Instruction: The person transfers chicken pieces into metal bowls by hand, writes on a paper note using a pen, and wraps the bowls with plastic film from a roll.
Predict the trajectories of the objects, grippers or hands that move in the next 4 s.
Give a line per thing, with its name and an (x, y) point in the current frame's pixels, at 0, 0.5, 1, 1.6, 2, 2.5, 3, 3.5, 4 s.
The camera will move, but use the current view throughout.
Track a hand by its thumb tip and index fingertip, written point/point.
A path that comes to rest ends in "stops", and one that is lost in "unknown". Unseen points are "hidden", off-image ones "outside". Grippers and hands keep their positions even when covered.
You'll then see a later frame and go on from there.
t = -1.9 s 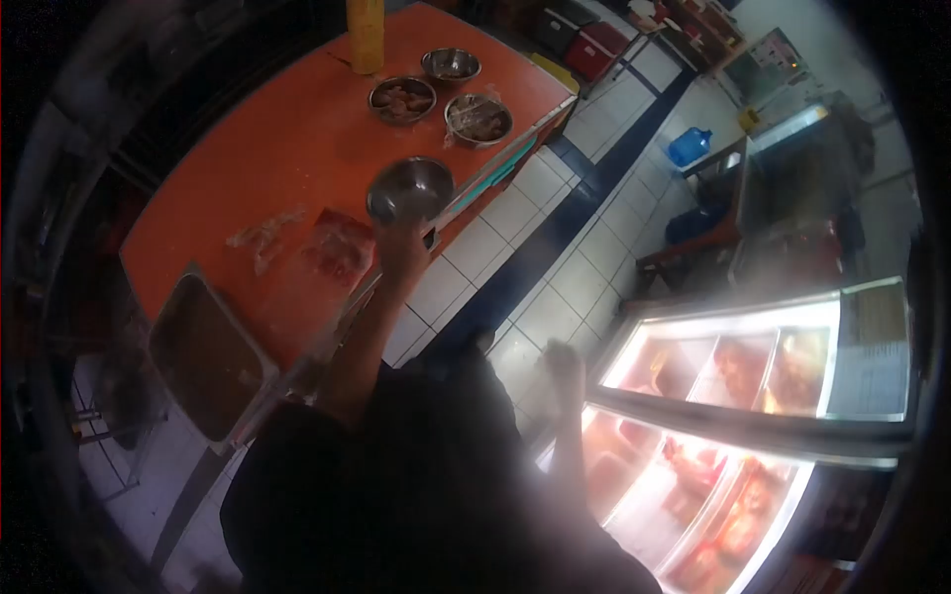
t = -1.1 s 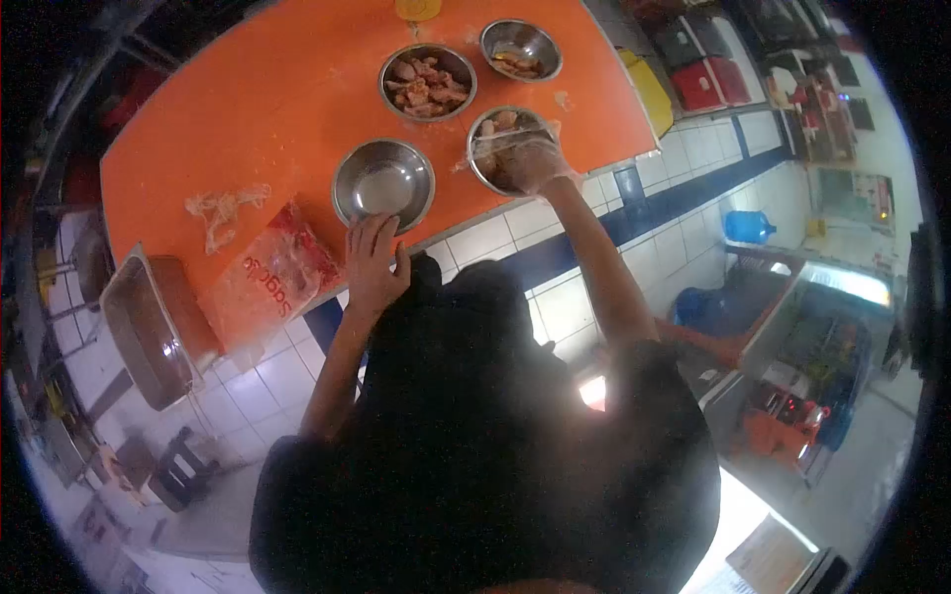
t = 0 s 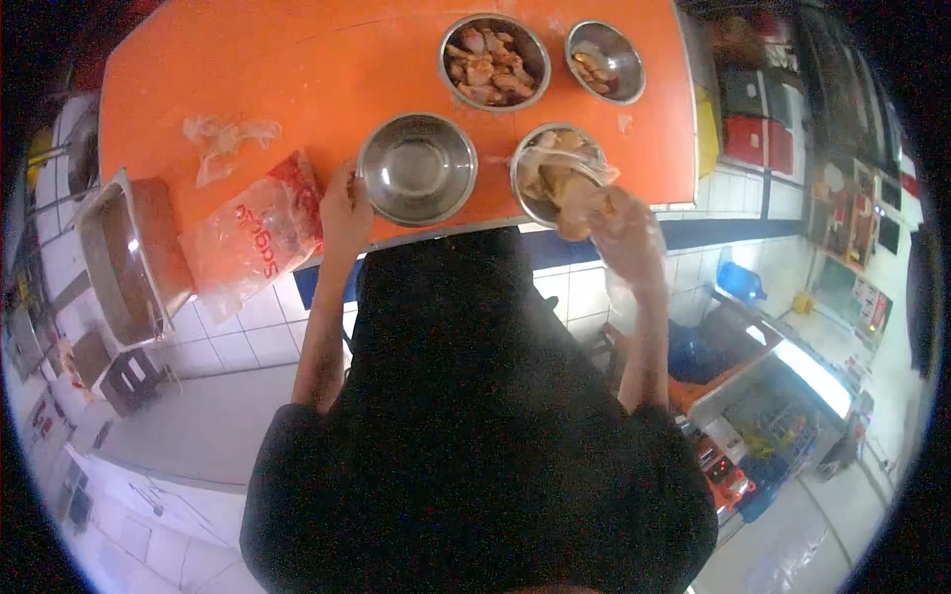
pair of yellowish chicken drumsticks: (576, 202) (408, 172) stops
yellowish chicken piece: hidden hidden hidden hidden hidden (546, 179) (551, 177) (553, 179) (405, 171)
right hand: (596, 206)/(598, 197) (449, 181)/(441, 162) (559, 174)/(556, 170) (545, 138)/(537, 150) (529, 154)/(542, 152) (551, 177)/(564, 169) (549, 183)/(557, 184) (563, 171)/(562, 167) (544, 159)/(551, 154)

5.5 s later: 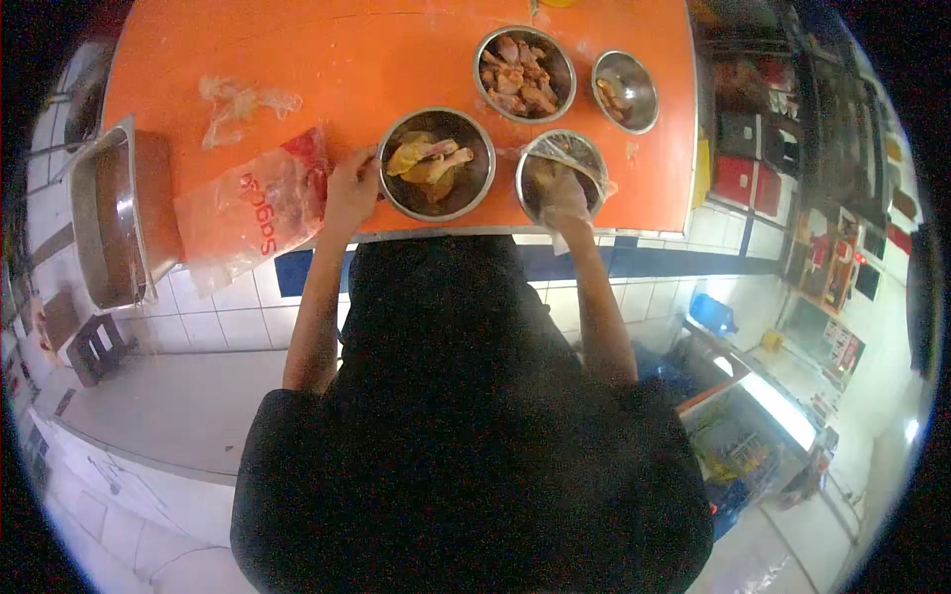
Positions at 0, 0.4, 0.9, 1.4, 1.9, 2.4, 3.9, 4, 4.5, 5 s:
clear plastic bag with red print: (256, 208) (256, 208) (256, 208) (256, 208) (256, 208) (242, 205) (280, 140) (277, 131) (281, 131) (267, 133)
yellowish chicken piece: hidden (572, 200) (434, 141) (433, 140) (437, 141) stops
pink raw chicken piece: hidden hidden hidden hidden hidden hidden (308, 144) (332, 142) (556, 194) (544, 185)
left hand: (375, 160)/(383, 152) (373, 161)/(380, 153) (372, 162)/(380, 152) (371, 168)/(375, 157) (203, 278)/(173, 310) (216, 246)/(218, 232) (243, 163)/(257, 164) (243, 164)/(257, 165) (244, 166)/(258, 162) (238, 170)/(254, 167)
right hand: (541, 194)/(547, 179) (582, 219)/(584, 200) (451, 195)/(445, 172) (438, 176)/(430, 153) (404, 192)/(391, 171) (256, 206)/(252, 201) (311, 156)/(325, 149) (353, 151)/(359, 135) (580, 200)/(580, 195) (330, 155)/(327, 141)

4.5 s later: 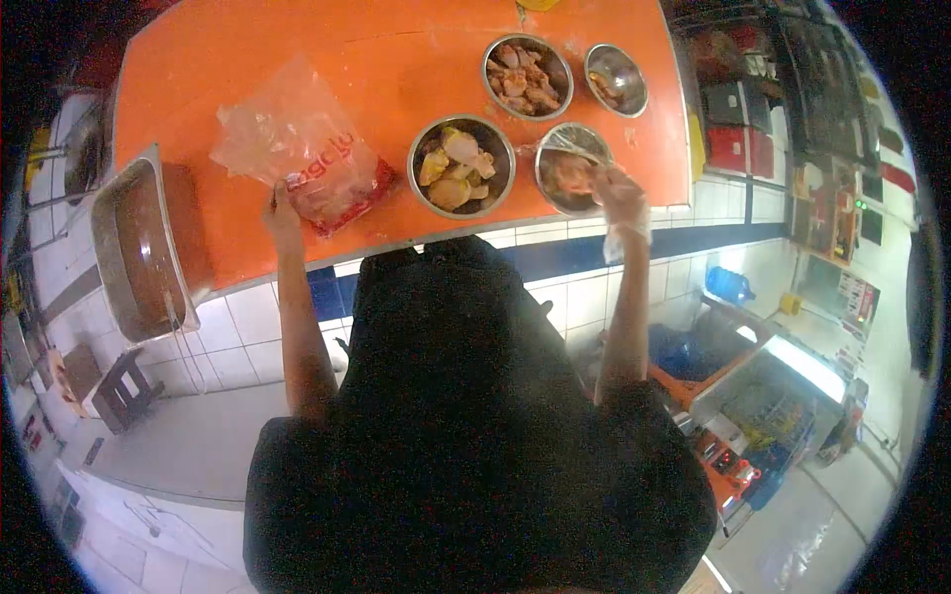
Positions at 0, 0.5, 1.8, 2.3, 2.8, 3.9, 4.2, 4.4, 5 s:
clear plastic bag with red print: (309, 151) (299, 153) (360, 165) (349, 156) (327, 150) (356, 144) (346, 140) (352, 138) (359, 174)
pink raw chicken piece: hidden hidden hidden (359, 147) (592, 192) (554, 172) stops
left hand: (281, 184)/(293, 180) (278, 187)/(293, 183) (303, 192)/(305, 195) (297, 195)/(307, 198) (292, 196)/(303, 202) (294, 196)/(301, 195) (292, 197)/(297, 198) (297, 191)/(303, 196) (307, 218)/(308, 225)
right hand: (596, 179)/(594, 177) (373, 162)/(368, 151) (338, 201)/(342, 193) (365, 149)/(365, 134) (614, 178)/(618, 178) (363, 190)/(363, 183) (343, 198)/(346, 189) (341, 178)/(346, 169) (342, 210)/(353, 205)

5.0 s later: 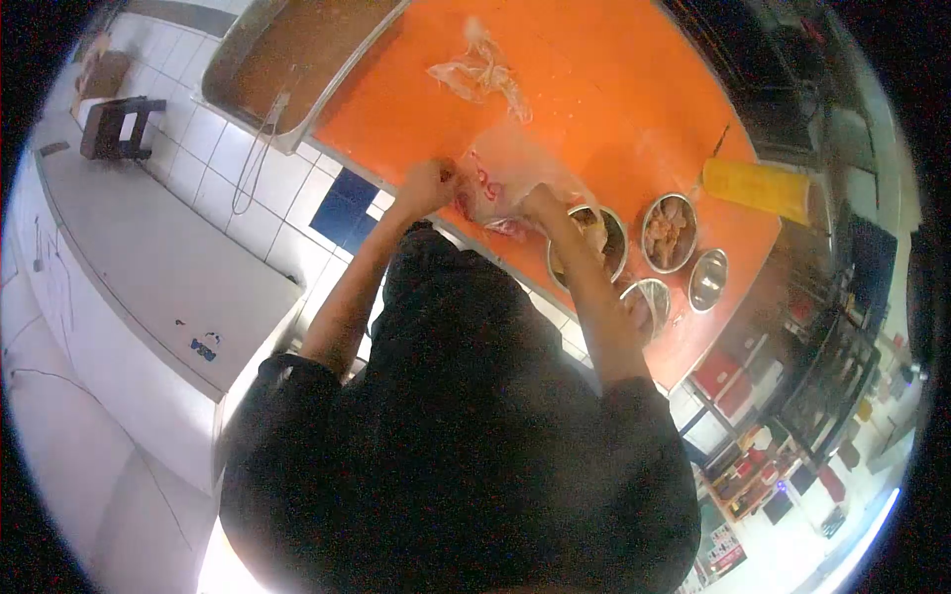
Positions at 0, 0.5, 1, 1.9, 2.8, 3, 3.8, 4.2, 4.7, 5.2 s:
clear plastic bag with red print: (508, 180) (521, 170) (519, 164) (502, 132) (522, 138) (498, 162) (492, 146) (492, 118) (498, 119) (499, 125)
pink raw chicken piece: hidden hidden hidden hidden hidden hidden (504, 179) (645, 318) (655, 319) (655, 319)
left hand: (458, 175)/(448, 179) (457, 162)/(454, 168) (456, 151)/(454, 161) (446, 153)/(445, 164) (451, 147)/(446, 155) (453, 146)/(457, 157) (456, 141)/(455, 150) (431, 139)/(432, 145) (438, 142)/(438, 148) (439, 146)/(442, 152)
right hand: (493, 201)/(502, 205) (494, 202)/(502, 207) (503, 202)/(508, 207) (657, 339)/(662, 336) (502, 180)/(495, 168) (489, 186)/(484, 174) (508, 196)/(501, 190) (658, 328)/(666, 328) (647, 318)/(656, 315) (637, 306)/(651, 297)

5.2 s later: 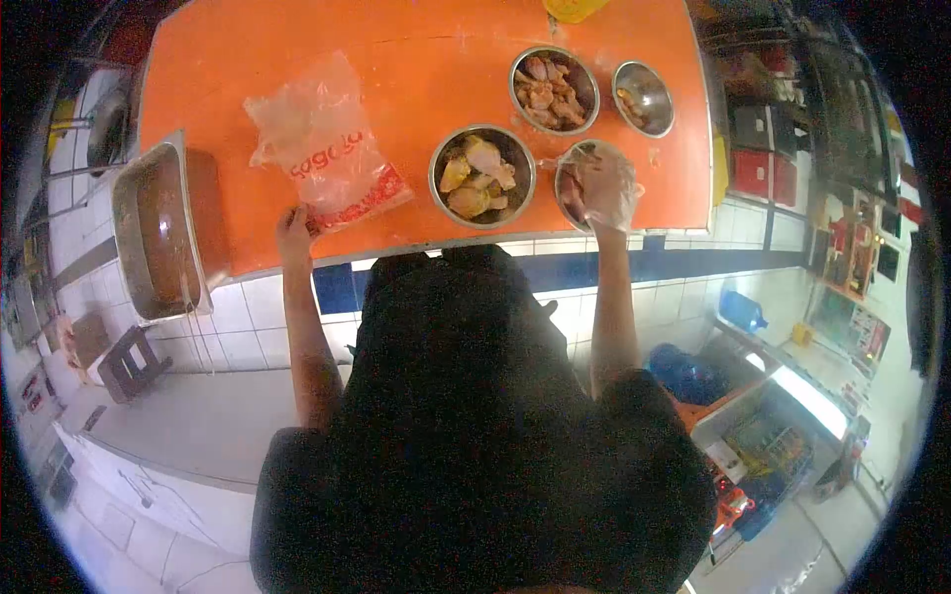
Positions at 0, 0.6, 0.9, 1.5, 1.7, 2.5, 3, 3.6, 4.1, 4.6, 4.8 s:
clear plastic bag with red print: (330, 148) (332, 146) (329, 148) (330, 150) (335, 148) (332, 183) (327, 203) (275, 215) (295, 239) (258, 350) (216, 404)
crumpled plastic scrap: (276, 129) (276, 129) (276, 129) (276, 129) (276, 129) (276, 129) (279, 124) (292, 221) (314, 248) (294, 338) (256, 382)
sheet of cling film: (597, 160) (616, 160) (635, 153) (674, 206) (670, 215) (318, 125) (320, 183) (362, 182) (356, 183) (250, 326) (202, 395)
left hand: (302, 207)/(310, 207) (301, 204)/(310, 208) (303, 205)/(311, 211) (302, 205)/(308, 216) (302, 201)/(308, 211) (297, 228)/(303, 232) (308, 219)/(303, 235) (271, 252)/(285, 238) (288, 269)/(281, 256) (266, 362)/(261, 349) (236, 409)/(229, 399)
right hand: (581, 181)/(586, 162) (595, 173)/(598, 159) (621, 151)/(633, 142) (699, 197)/(699, 200) (690, 214)/(693, 215) (325, 172)/(337, 167) (285, 168)/(300, 156) (306, 241)/(310, 223) (346, 229)/(346, 197) (256, 357)/(257, 350) (212, 412)/(209, 405)

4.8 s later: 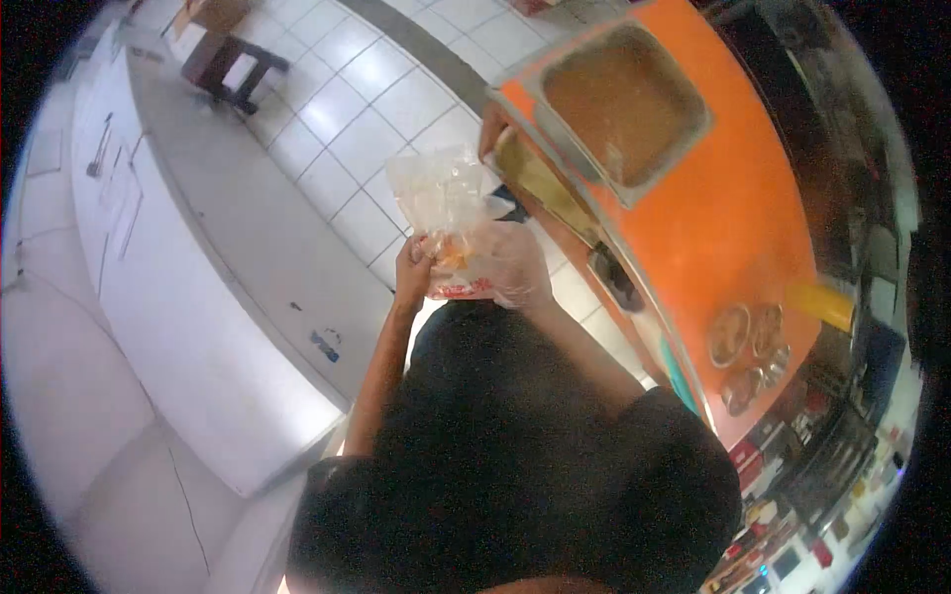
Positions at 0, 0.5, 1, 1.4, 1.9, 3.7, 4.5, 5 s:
clear plastic bag with red print: (450, 230) (350, 68) outside outside outside hidden hidden hidden
crumpled plastic scrap: (449, 252) (405, 106) (374, 4) outside outside hidden hidden hidden
dark pen: hidden hidden hidden hidden hidden (112, 110) (97, 149) (81, 166)
left hand: (434, 254)/(430, 234) (346, 86)/(348, 85) outside outside outside outside/(348, 3) (205, 120)/(212, 121) (104, 142)/(110, 137)
right hand: (485, 241)/(487, 231) (353, 110)/(352, 98) outside outside outside outside/(279, 1) (116, 144)/(116, 143) (99, 167)/(98, 167)

